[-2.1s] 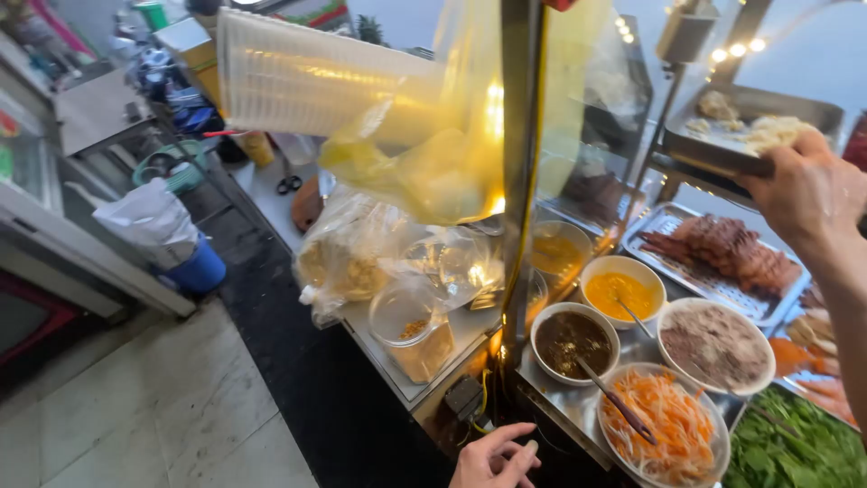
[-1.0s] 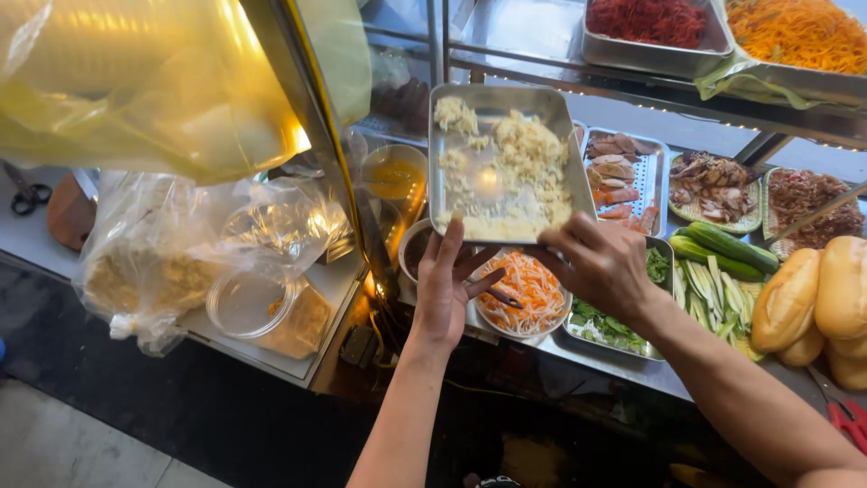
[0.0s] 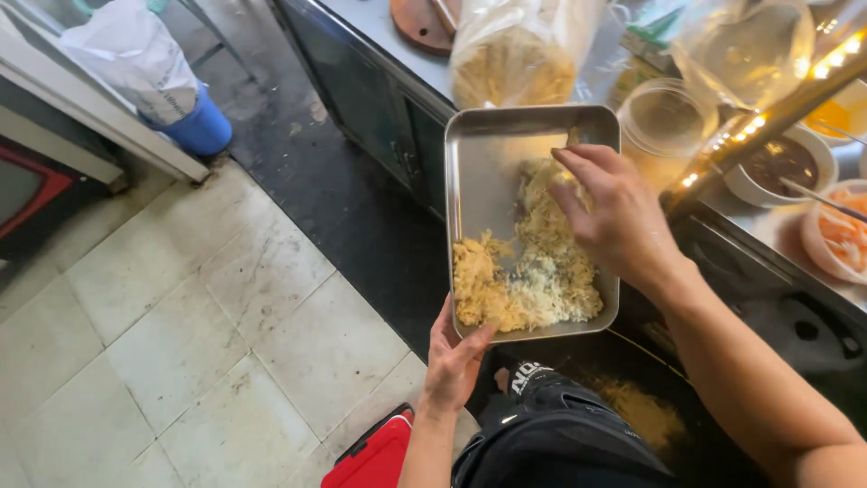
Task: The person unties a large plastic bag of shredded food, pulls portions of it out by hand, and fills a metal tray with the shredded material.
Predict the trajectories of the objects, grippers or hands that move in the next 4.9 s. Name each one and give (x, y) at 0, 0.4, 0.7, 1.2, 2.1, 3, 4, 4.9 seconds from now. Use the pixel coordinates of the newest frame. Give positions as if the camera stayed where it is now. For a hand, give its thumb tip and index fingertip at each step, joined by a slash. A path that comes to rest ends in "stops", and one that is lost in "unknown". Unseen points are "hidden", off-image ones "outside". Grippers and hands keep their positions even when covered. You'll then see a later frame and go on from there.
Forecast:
rectangular metal tray: (528, 221) (361, 56) outside outside outside outside stops
large plastic bag of shredded food: (522, 54) (522, 54) (522, 54) (522, 54) (522, 54) (522, 54) outside outside
left hand: (492, 332)/(479, 283) (366, 197)/(369, 177) (311, 108)/(321, 95) (325, 29)/(333, 15) outside (409, 65)/(420, 69) outside outside/(458, 15)
right hand: (554, 190)/(556, 151) (384, 121)/(372, 111) outside outside (560, 2)/(583, 9) (635, 14)/(655, 12) (472, 239)/(484, 263) (481, 73)/(495, 92)

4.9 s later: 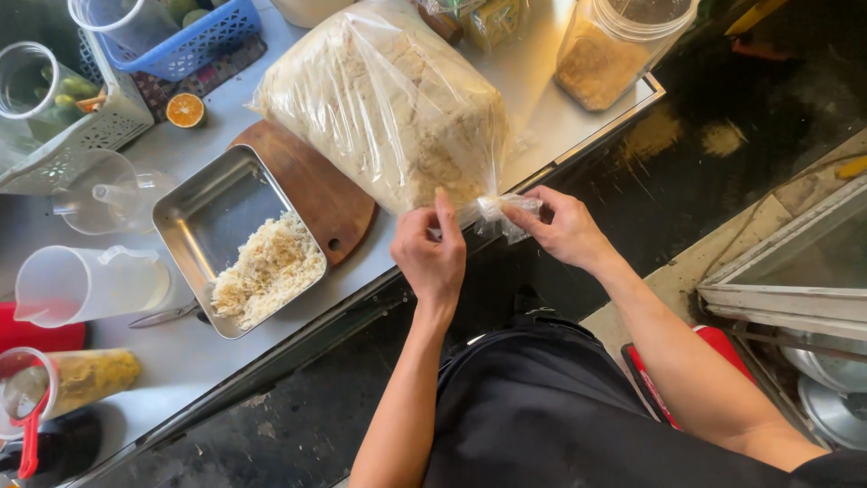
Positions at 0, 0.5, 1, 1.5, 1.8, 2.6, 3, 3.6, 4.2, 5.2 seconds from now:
large plastic bag of shredded food: (390, 108) (398, 114) (401, 113) (400, 111) (398, 110) (401, 112) (403, 109) (398, 107) (398, 111) (415, 120)
small rubber band: (488, 209) (505, 206) (505, 197) (506, 194) (506, 193) (508, 191) (508, 191) (503, 191) (506, 192) (524, 208)
left hand: (445, 195)/(459, 229) (527, 201)/(521, 212) (522, 207)/(515, 218) (531, 205)/(519, 219) (529, 206)/(518, 222) (523, 206)/(503, 220) (521, 199)/(502, 213) (514, 211)/(511, 209) (502, 205)/(500, 194) (529, 213)/(527, 208)
right hand: (505, 215)/(518, 204) (528, 236)/(525, 225) (519, 197)/(512, 196) (520, 193)/(516, 190) (512, 186)/(510, 190) (518, 188)/(527, 196) (516, 193)/(520, 187) (493, 188)/(511, 184) (500, 189)/(526, 194) (537, 236)/(540, 226)

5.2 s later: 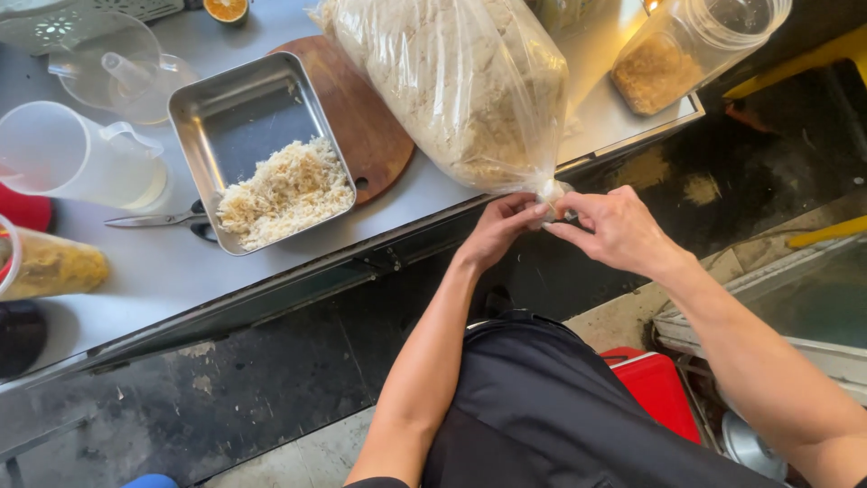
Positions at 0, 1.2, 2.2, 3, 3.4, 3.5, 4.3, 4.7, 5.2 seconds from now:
large plastic bag of shredded food: (458, 84) (446, 80) (445, 72) (447, 66) (456, 62) (461, 67) (479, 79) (480, 87) (463, 88)
small rubber band: (550, 198) (553, 198) (543, 187) (589, 182) (594, 116) stops
left hand: (548, 206)/(544, 202) (536, 180)/(543, 198) (527, 180)/(539, 197) (559, 183)/(541, 202) (532, 199)/(546, 219) (521, 212)/(524, 245) (602, 240)/(580, 248) (469, 244)/(499, 271) (535, 279)/(534, 243)
right hand: (554, 230)/(560, 220) (569, 222)/(557, 214) (548, 190)/(560, 190) (582, 191)/(589, 185) (596, 140)/(611, 119) (590, 157)/(584, 161) (590, 216)/(590, 223) (618, 200)/(626, 194) (517, 199)/(560, 144)

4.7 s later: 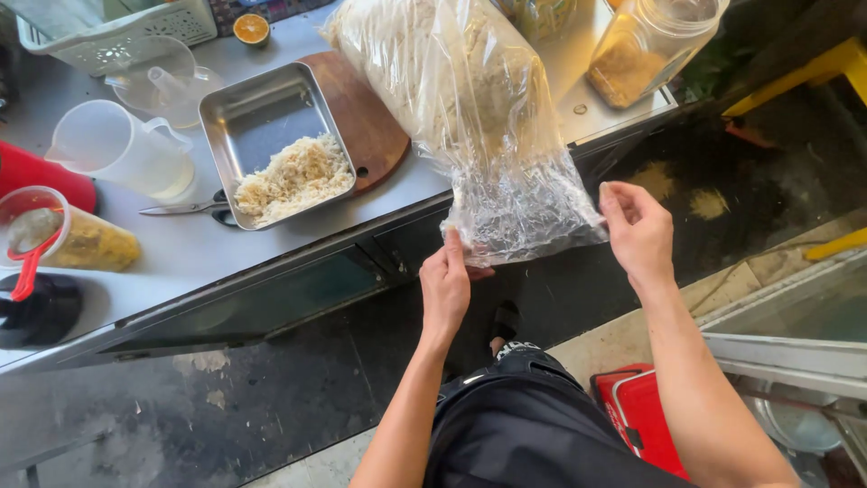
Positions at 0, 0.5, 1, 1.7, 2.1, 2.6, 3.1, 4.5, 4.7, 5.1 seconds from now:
large plastic bag of shredded food: (461, 95) (444, 96) (435, 76) (421, 84) (426, 99) (434, 108) (415, 58) (378, 58) (331, 43) (329, 41)
left hand: (455, 233)/(484, 260) (516, 263)/(515, 231) (317, 216)/(325, 221) outside outside outside (362, 72)/(362, 111) (387, 179)/(382, 145) (330, 122)/(325, 125) (288, 71)/(284, 81)
right hand: (594, 193)/(603, 189) (495, 188)/(537, 144) (478, 149)/(490, 107) (432, 179)/(472, 115) (437, 178)/(473, 126) (449, 183)/(489, 139) (436, 107)/(478, 62) (478, 137)/(491, 115) (470, 125)/(489, 103) (453, 111)/(446, 108)

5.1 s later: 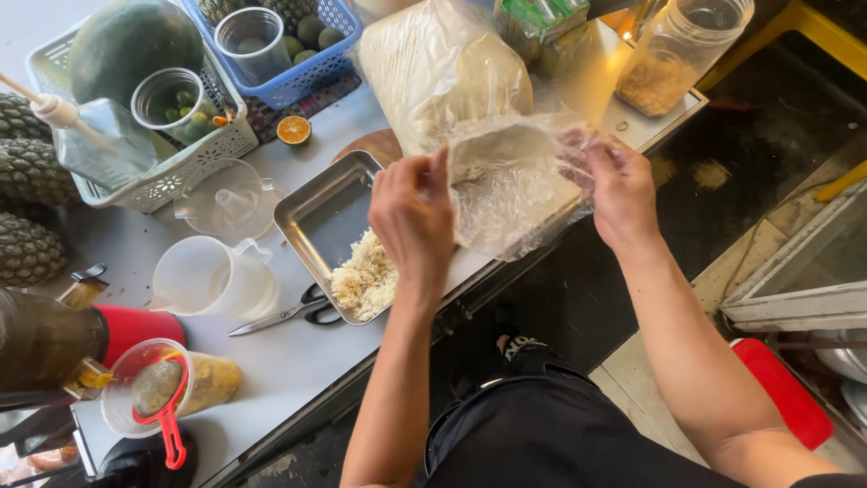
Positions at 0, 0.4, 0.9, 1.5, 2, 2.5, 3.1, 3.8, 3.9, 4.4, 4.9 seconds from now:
large plastic bag of shredded food: (461, 108) (465, 89) (465, 87) (474, 91) (483, 78) (477, 80) (475, 82) (467, 87) (468, 87) (461, 74) (459, 75)
large clump of shredded food: hidden hidden hidden hidden hidden hidden hidden hidden hidden (492, 123) (518, 92)
left hand: (450, 148)/(441, 158) (478, 168)/(447, 133) (505, 175)/(449, 167) (521, 175)/(498, 168) (494, 155)/(445, 133) (486, 69)/(480, 29) (475, 85)/(462, 65) (463, 92)/(462, 71) (482, 97)/(471, 70) (454, 94)/(454, 87) (485, 102)/(488, 116)
right hand: (583, 138)/(570, 137) (571, 121)/(569, 140) (567, 91)/(582, 107) (590, 71)/(584, 81) (584, 81)/(604, 23) (539, 90)/(538, 65) (465, 127)/(496, 113) (483, 128)/(523, 126) (497, 133)/(508, 114) (484, 166)/(486, 103) (516, 106)/(488, 102)

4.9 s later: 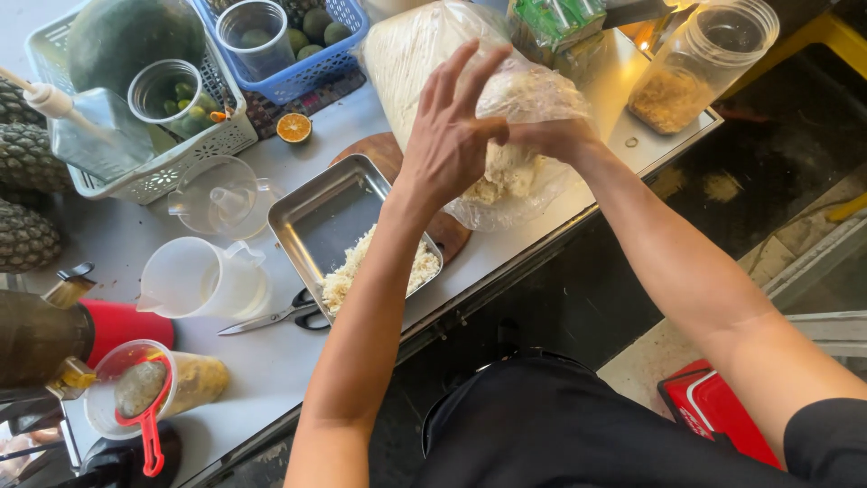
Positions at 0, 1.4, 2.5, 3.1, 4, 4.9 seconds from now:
rectangular metal tray: (345, 239) (345, 239) (362, 226) (356, 226) (358, 227) (353, 235)
large plastic bag of shredded food: (467, 95) (478, 116) (478, 110) stops
large clump of shredded food: (526, 115) (536, 139) (306, 218) (294, 216) (294, 214) (315, 224)
left hand: (491, 128)/(493, 142) (467, 112)/(470, 75) (342, 307)/(316, 283) (340, 311)/(315, 284) (343, 305)/(316, 281) (481, 192)/(414, 180)
right hand: (522, 129)/(495, 122) (532, 152)/(526, 119) (309, 244)/(307, 174) (308, 227)/(285, 206) (300, 221)/(284, 202) (474, 174)/(501, 89)

